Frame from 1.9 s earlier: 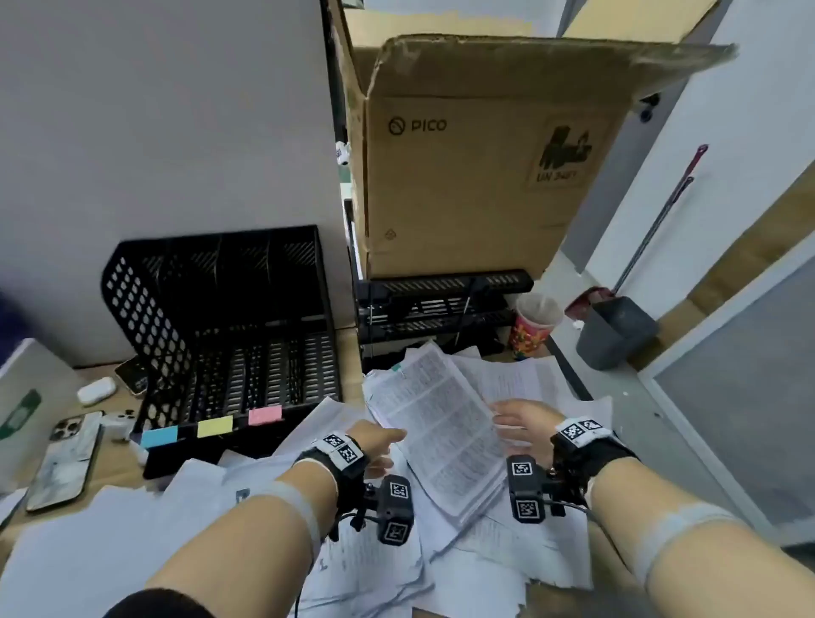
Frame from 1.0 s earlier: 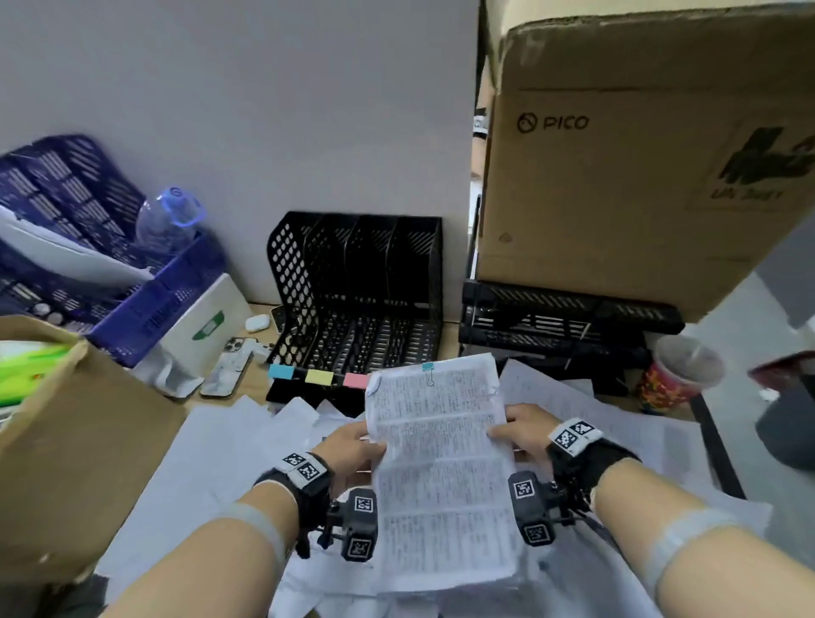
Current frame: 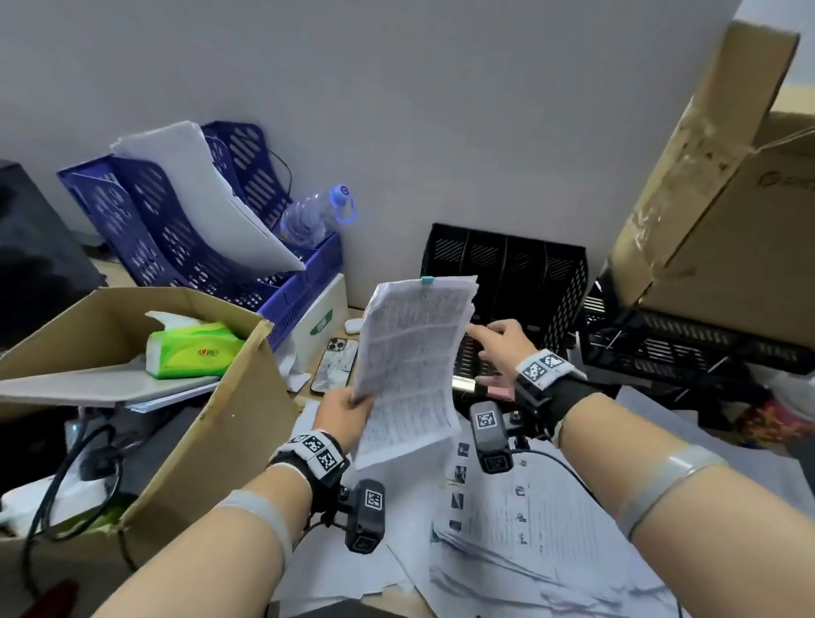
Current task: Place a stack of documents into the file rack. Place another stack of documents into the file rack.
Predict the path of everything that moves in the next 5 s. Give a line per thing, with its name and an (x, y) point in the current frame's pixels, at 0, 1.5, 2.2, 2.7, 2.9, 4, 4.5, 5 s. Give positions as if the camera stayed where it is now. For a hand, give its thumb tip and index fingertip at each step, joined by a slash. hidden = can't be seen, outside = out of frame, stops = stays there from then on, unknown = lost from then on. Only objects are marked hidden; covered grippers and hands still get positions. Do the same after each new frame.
densely printed paper stack with teal clip: (410, 367) (434, 318) (441, 322) stops
photo-printed paper stack with yellow clip: (541, 510) (541, 510) (495, 501) (490, 491) (484, 479) (518, 319) (510, 294) (477, 300)
left hand: (369, 401)/(371, 413) (415, 357)/(419, 377) (447, 492)/(441, 482) (451, 465)/(456, 464) (457, 440)/(461, 436) (490, 316)/(496, 336) (459, 363)/(461, 352) (454, 360)/(462, 358)
right hand: (462, 326)/(477, 334) (473, 333)/(465, 338) (516, 505)/(517, 501) (535, 468)/(538, 430) (534, 445)/(522, 442) (525, 395)/(513, 360) (513, 316)/(510, 307) (497, 309)/(498, 315)

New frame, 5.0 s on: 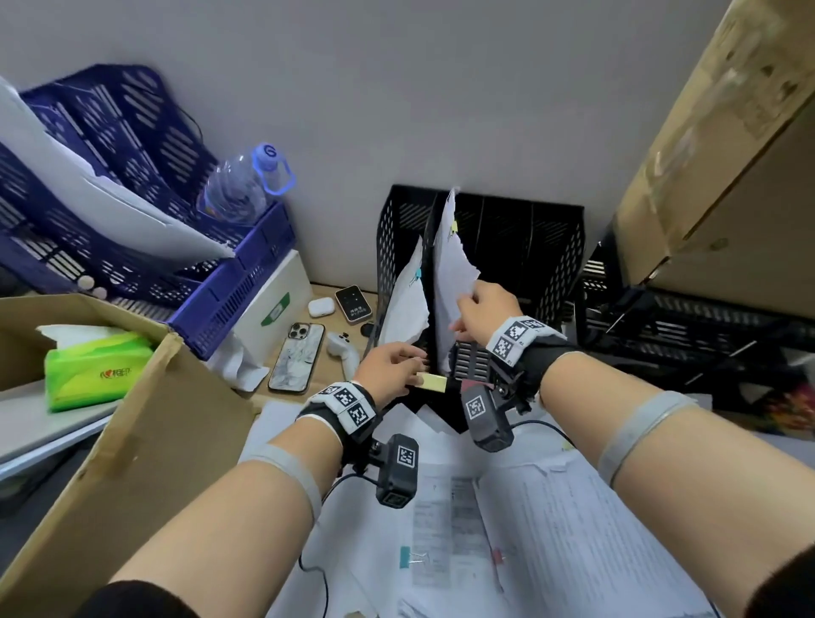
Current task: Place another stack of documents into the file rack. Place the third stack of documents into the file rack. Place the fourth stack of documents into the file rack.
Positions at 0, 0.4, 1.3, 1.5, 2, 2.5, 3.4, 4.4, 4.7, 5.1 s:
photo-printed paper stack with yellow clip: (451, 280) (445, 309) stops
text paper stack with pink clip: (573, 542) (573, 542) (547, 513) (558, 530) (561, 524) (544, 378) (520, 263) (494, 322) stops
left hand: (416, 363)/(426, 360) (454, 470)/(451, 473) (497, 504)/(520, 486) (502, 476)/(507, 468) (506, 515)/(502, 509) (534, 431)/(534, 427) (505, 353)/(489, 308) (598, 446)/(601, 456) (647, 483)/(610, 460) (641, 488)/(628, 458)
right hand: (466, 300)/(466, 309) (509, 425)/(500, 426) (591, 489)/(568, 427) (595, 462)/(604, 473) (623, 469)/(649, 485) (532, 488)/(548, 401) (510, 291)/(514, 276) (662, 470)/(652, 473) (707, 543)/(693, 505) (716, 543)/(695, 512)

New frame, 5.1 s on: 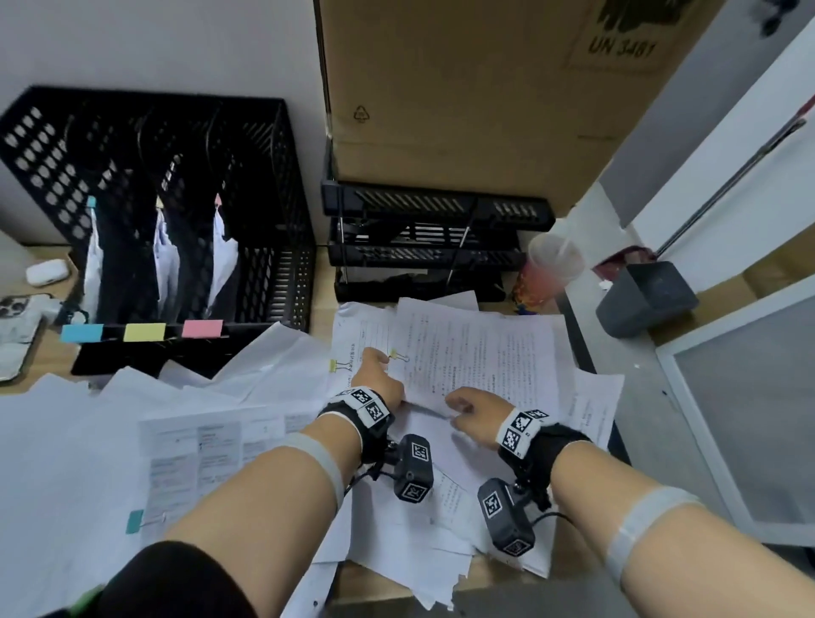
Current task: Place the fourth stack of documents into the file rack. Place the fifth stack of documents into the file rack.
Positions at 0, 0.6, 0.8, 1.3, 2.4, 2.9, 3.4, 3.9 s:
text paper stack with yellow clip: (474, 359) (335, 452) (278, 467) (192, 464) (176, 144) (155, 170) (134, 220) (155, 256)
left hand: (395, 389)/(387, 363) (216, 387)/(235, 364) (158, 405)/(158, 397) (67, 443)/(89, 432) (147, 319)/(172, 286) (84, 274)/(96, 231) (98, 289)/(101, 243) (121, 462)/(101, 476)
right hand: (455, 419)/(448, 397) (368, 375)/(371, 383) (310, 385)/(306, 392) (213, 393)/(219, 383) (100, 195)/(111, 187) (100, 205)/(131, 215) (120, 253)/(127, 278) (209, 443)/(220, 450)

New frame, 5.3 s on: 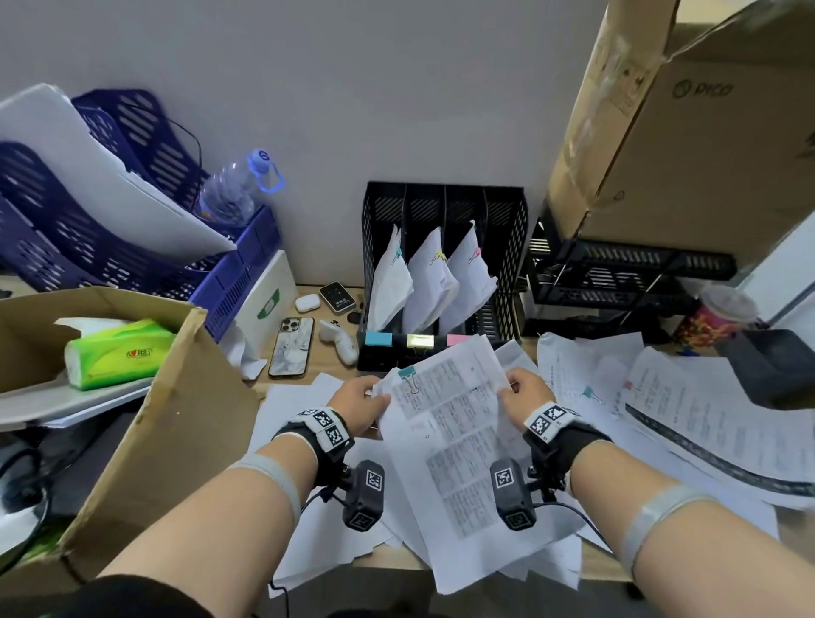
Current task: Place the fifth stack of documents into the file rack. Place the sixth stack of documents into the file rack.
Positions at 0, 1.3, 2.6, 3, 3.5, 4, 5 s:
table-printed paper stack with teal clip: (461, 452) (447, 215) (396, 287) stops
black-striped paper stack with pink clip: (719, 423) (719, 423) (719, 423) (719, 423) (715, 415) (684, 403) (467, 436)
left hand: (388, 396)/(396, 395) (394, 326)/(387, 311) (422, 317)/(423, 316) (563, 394)/(569, 394) (645, 408)/(609, 396) (639, 404)/(650, 397) (421, 413)/(420, 414)
right hand: (505, 390)/(504, 391) (447, 240)/(441, 227) (439, 334)/(430, 337) (620, 425)/(612, 427) (710, 443)/(696, 438) (731, 400)/(728, 374) (516, 399)/(519, 406)

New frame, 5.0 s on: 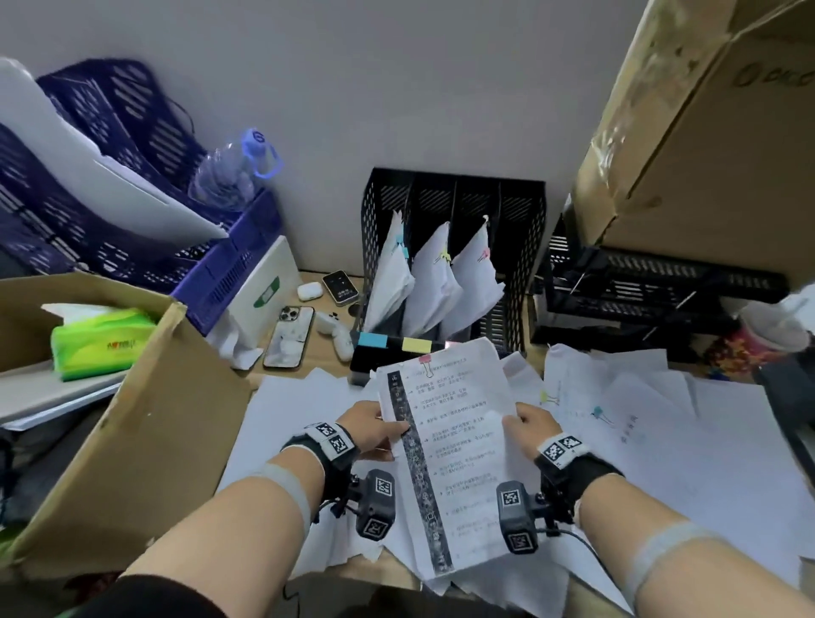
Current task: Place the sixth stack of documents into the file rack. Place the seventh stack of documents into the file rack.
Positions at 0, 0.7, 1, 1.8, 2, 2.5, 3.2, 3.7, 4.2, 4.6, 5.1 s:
black-striped paper stack with pink clip: (456, 452) (509, 336) (572, 285) (494, 232) (478, 247) (488, 293) stops
title-page paper stack with teal clip: (675, 452) (675, 452) (675, 452) (675, 452) (675, 452) (675, 452) (675, 452) (661, 462) (525, 468) (449, 462) (414, 409)
left hand: (407, 427)/(406, 426) (491, 367)/(490, 344) (484, 341)/(495, 326) (452, 303)/(463, 281) (451, 312)/(460, 279) (495, 348)/(496, 335) (608, 446)/(577, 426) (596, 435)/(599, 430) (451, 410)/(453, 406) (382, 419)/(382, 412) (362, 381)/(367, 378)
right hand: (511, 420)/(514, 429) (481, 388)/(482, 355) (561, 327)/(565, 315) (481, 259)/(486, 263) (492, 267)/(486, 281) (515, 366)/(505, 373) (678, 495)/(665, 490) (701, 437)/(700, 404) (575, 415)/(572, 418) (495, 412)/(488, 412) (374, 411)/(423, 388)

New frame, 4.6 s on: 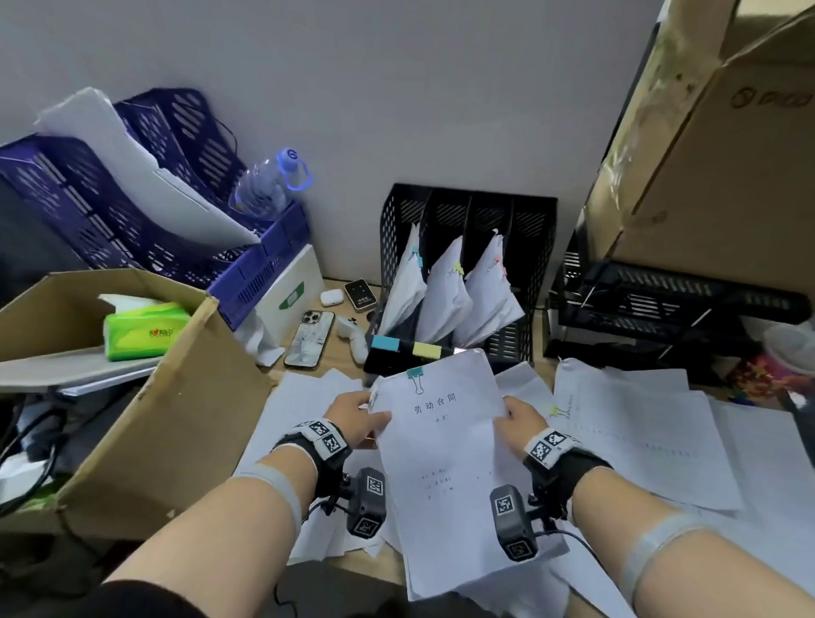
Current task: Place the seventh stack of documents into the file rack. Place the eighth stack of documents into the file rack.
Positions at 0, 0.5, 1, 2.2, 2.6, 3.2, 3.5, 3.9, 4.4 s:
title-page paper stack with teal clip: (452, 465) (417, 409) (453, 282) (406, 243) (401, 262) (414, 296) stops
lightly printed paper stack with yellow clip: (643, 436) (643, 436) (643, 436) (643, 436) (643, 436) (643, 436) (643, 436) (658, 427) (623, 441)
left hand: (388, 417)/(388, 410) (370, 377)/(375, 375) (403, 329)/(414, 328) (377, 307)/(381, 280) (383, 311)/(381, 285) (500, 403)/(499, 407) (552, 448)/(535, 428) (574, 435)/(562, 428) (544, 426)/(560, 418)
right hand: (499, 419)/(493, 419) (378, 404)/(428, 388) (463, 309)/(455, 261) (413, 258)/(409, 268) (385, 308)/(393, 316) (527, 435)/(520, 438) (633, 492)/(623, 477) (649, 497)/(632, 479) (656, 414)/(661, 374)

